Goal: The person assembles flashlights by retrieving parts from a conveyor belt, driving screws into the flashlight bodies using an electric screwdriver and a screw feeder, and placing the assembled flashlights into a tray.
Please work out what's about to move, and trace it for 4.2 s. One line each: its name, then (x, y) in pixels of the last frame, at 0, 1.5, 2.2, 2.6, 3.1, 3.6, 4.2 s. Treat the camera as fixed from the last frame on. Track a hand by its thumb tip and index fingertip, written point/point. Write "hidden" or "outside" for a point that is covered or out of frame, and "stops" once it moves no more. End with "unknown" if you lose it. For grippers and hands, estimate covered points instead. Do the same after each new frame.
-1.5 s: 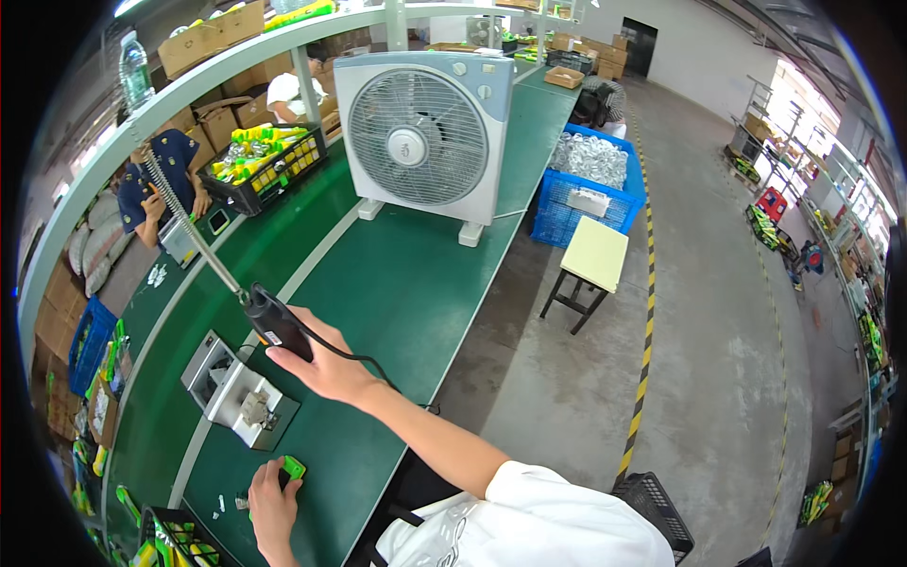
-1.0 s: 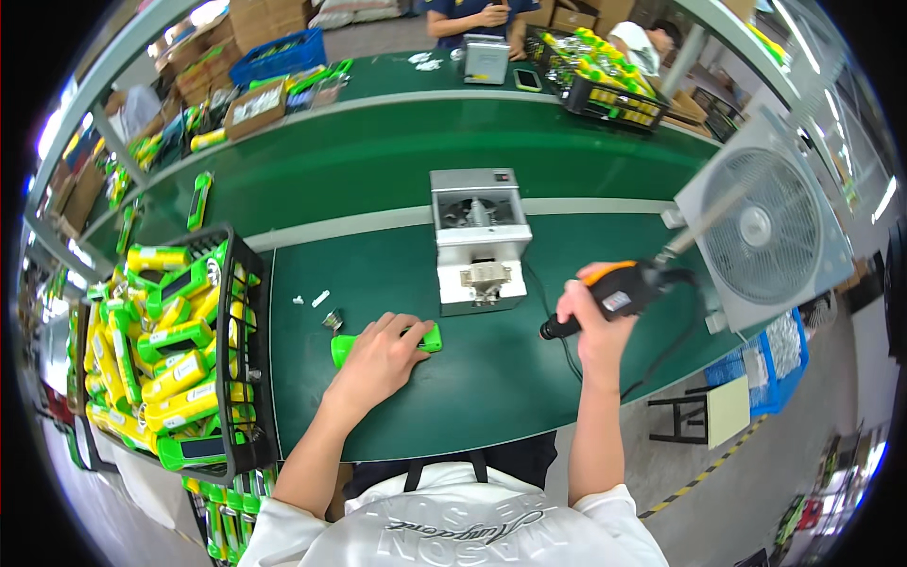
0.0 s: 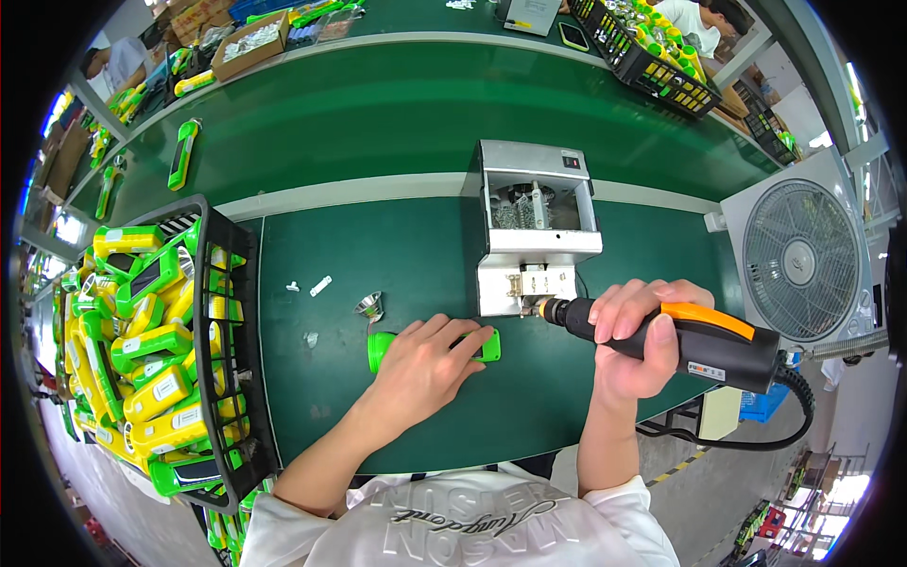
black and orange electric screwdriver: (669, 337) (616, 305) (596, 315) (596, 342) (682, 336) (666, 336) (647, 280)
right hand: (662, 322)/(668, 289) (566, 291)/(579, 267) (524, 310)/(546, 291) (520, 341)/(544, 313) (675, 309)/(699, 289) (636, 309)/(667, 290) (583, 281)/(600, 252)

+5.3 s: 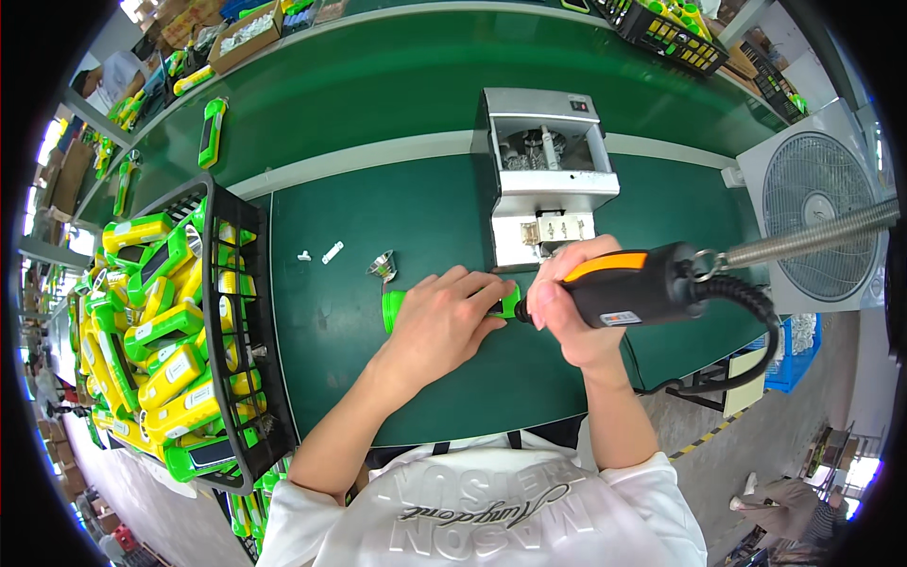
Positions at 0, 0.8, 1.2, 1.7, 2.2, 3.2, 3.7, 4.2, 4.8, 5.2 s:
black and orange electric screwdriver: (616, 289) (714, 298) (694, 276) (638, 138) (628, 268) (598, 295) (575, 328) (711, 298) (688, 266) (661, 176)
green and yellow flashlight: (452, 306) (478, 313) (487, 315) (506, 306) (496, 306) (488, 308) (489, 308) (512, 307) stops
left hand: (498, 325)/(505, 290) (519, 334)/(533, 296) (459, 351)/(473, 311) (469, 327)/(485, 303) (475, 328)/(492, 302) (476, 328)/(486, 303) (481, 330)/(486, 304) (478, 329)/(488, 305) (474, 328)/(491, 310) (478, 326)/(499, 309)
right hand: (534, 290)/(562, 265) (697, 268)/(718, 244) (651, 239)/(679, 223) (580, 144)/(589, 128) (538, 267)/(557, 241) (507, 295)/(532, 272) (483, 323)/(509, 299) (714, 267)/(729, 245) (622, 231)/(661, 210) (598, 171)/(611, 155)

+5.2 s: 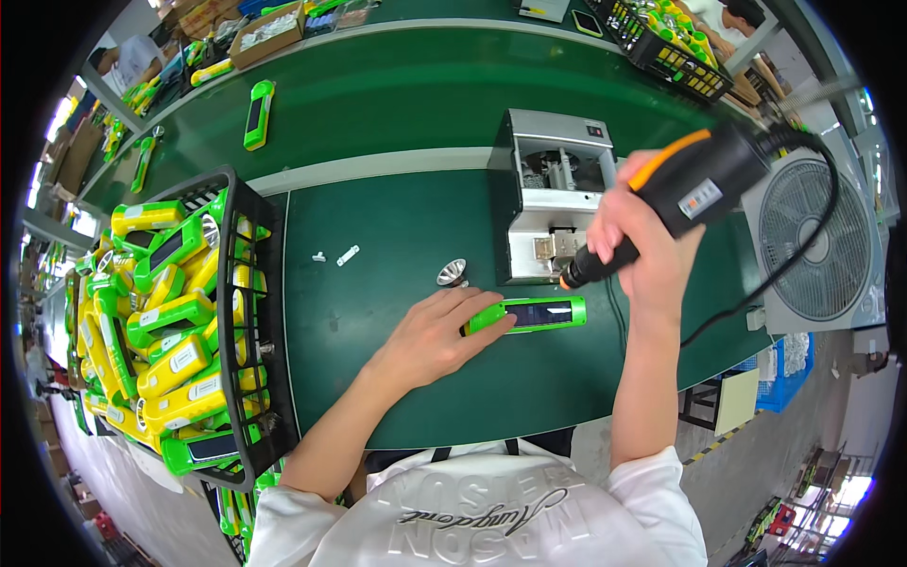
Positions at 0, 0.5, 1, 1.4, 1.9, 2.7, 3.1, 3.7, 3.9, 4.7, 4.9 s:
black and orange electric screwdriver: (669, 198) (624, 239) (614, 242) (594, 245) (639, 302) (659, 316) (657, 306) (660, 306) (661, 318) (732, 372) (726, 365)
green and yellow flashlight: (523, 315) (518, 316) (517, 318) (519, 314) (520, 331) (262, 543) outside (287, 566) (287, 566) hidden hidden
green and yellow flashlight: (259, 115) (259, 115) (259, 115) (259, 115) (259, 115) (259, 115) (259, 115) (259, 115) (259, 115) (292, 91) (289, 92)
left hand: (487, 334)/(508, 319) (488, 337)/(510, 319) (489, 338)/(513, 320) (488, 337)/(514, 319) (490, 347)/(505, 327) (275, 555)/(258, 552) outside outside outside (285, 137)/(264, 118) (286, 131)/(265, 120)
right hand: (613, 191)/(625, 177) (549, 240)/(566, 215) (529, 247)/(548, 233) (514, 256)/(537, 237) (596, 296)/(616, 258) (653, 301)/(653, 277) (666, 283)/(655, 279) (649, 297)/(650, 275) (646, 312)/(655, 285) (711, 357)/(725, 349) (705, 351)/(721, 341)

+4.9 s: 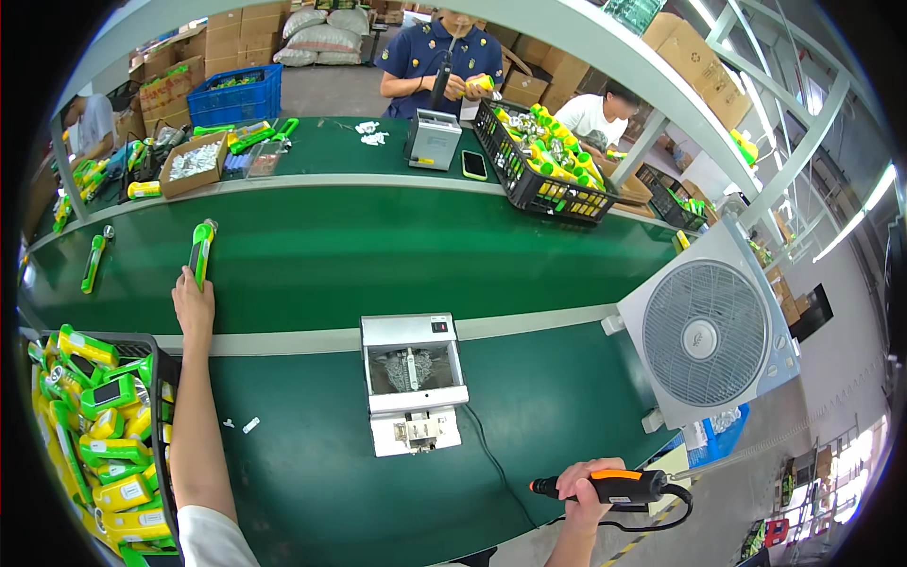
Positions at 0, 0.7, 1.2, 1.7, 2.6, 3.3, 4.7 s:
black and orange electric screwdriver: (602, 486) (551, 437) (528, 442) (486, 377) (501, 444) (485, 467) (538, 470)
green and yellow flashlight: (200, 255) (180, 472) (364, 499) (372, 493) (369, 490) (369, 489) (369, 480)
left hand: (200, 281)/(183, 265) (201, 435)/(143, 396) (429, 510)/(426, 470) (419, 500)/(422, 471) (420, 497)/(409, 472) (420, 498)/(404, 477) (419, 489)/(416, 468)
right hand: (576, 480)/(594, 467) (543, 424)/(550, 402) (495, 425)/(508, 408) (436, 382)/(445, 366) (452, 445)/(464, 427) (428, 473)/(439, 460) (523, 459)/(543, 436)

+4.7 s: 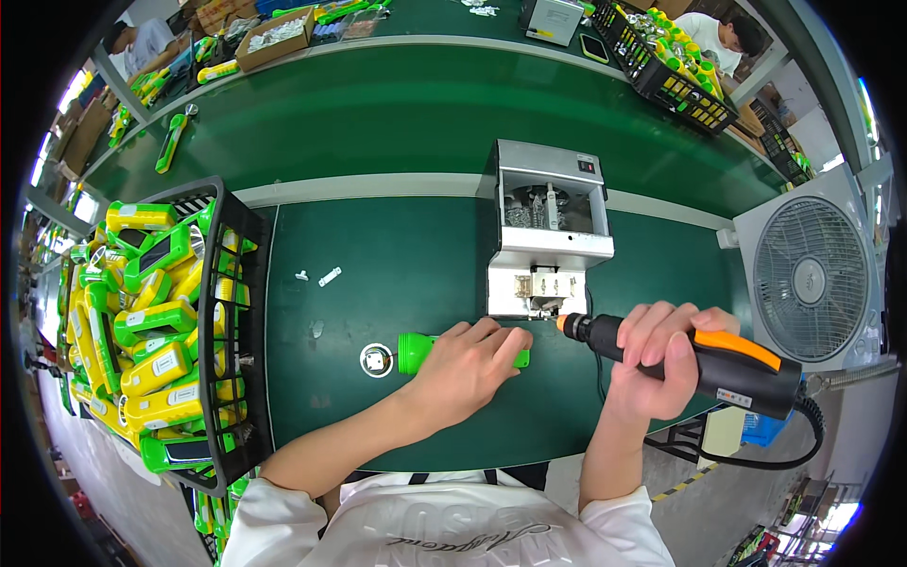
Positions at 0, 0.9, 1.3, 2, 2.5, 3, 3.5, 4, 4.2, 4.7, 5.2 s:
black and orange electric screwdriver: (690, 359) (642, 220) (653, 342) (632, 353) (611, 360) (688, 340) (668, 253) (642, 308) (628, 319) (610, 333) (600, 360)
green and yellow flashlight: (463, 353) (465, 350) (465, 349) (467, 352) (461, 348) (489, 351) (492, 350) stops
left hand: (513, 374)/(518, 347) (514, 368)/(524, 340) (512, 368)/(524, 339) (514, 371)/(524, 345) (506, 367)/(517, 339) (530, 375)/(544, 343) (452, 368)/(466, 347) (476, 361)/(490, 340) stops
right hand: (678, 339)/(701, 316) (587, 222)/(597, 204) (601, 327)/(617, 309) (564, 346)/(590, 325) (544, 347)/(569, 335) (661, 307)/(684, 290) (595, 239)/(615, 229) (569, 307)/(586, 280) (553, 319)/(573, 293) (535, 333)/(559, 310) (519, 354)/(547, 334)

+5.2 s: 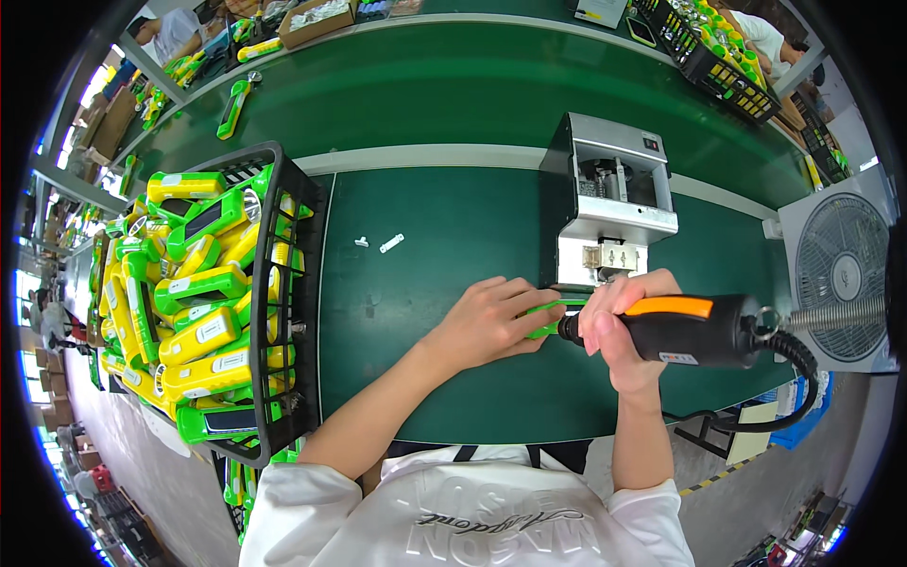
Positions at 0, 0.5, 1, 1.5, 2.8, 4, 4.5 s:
black and orange electric screwdriver: (666, 329) (735, 331) (732, 316) (721, 215) (714, 243) (658, 261) (616, 281)
green and yellow flashlight: (556, 318) (573, 326) (572, 327) (572, 324) (572, 324) (566, 324) (540, 326)
left hand: (536, 336)/(554, 312) (532, 342)/(554, 315) (543, 344)/(550, 319) (545, 341)/(552, 309) (546, 339)/(551, 301) (547, 338)/(538, 304) (537, 349)/(523, 303)
right hand: (590, 321)/(618, 301) (731, 313)/(752, 290) (691, 281)/(725, 266) (659, 209)/(671, 190) (652, 239)/(662, 214) (576, 263)/(600, 250) (553, 288)/(571, 282)

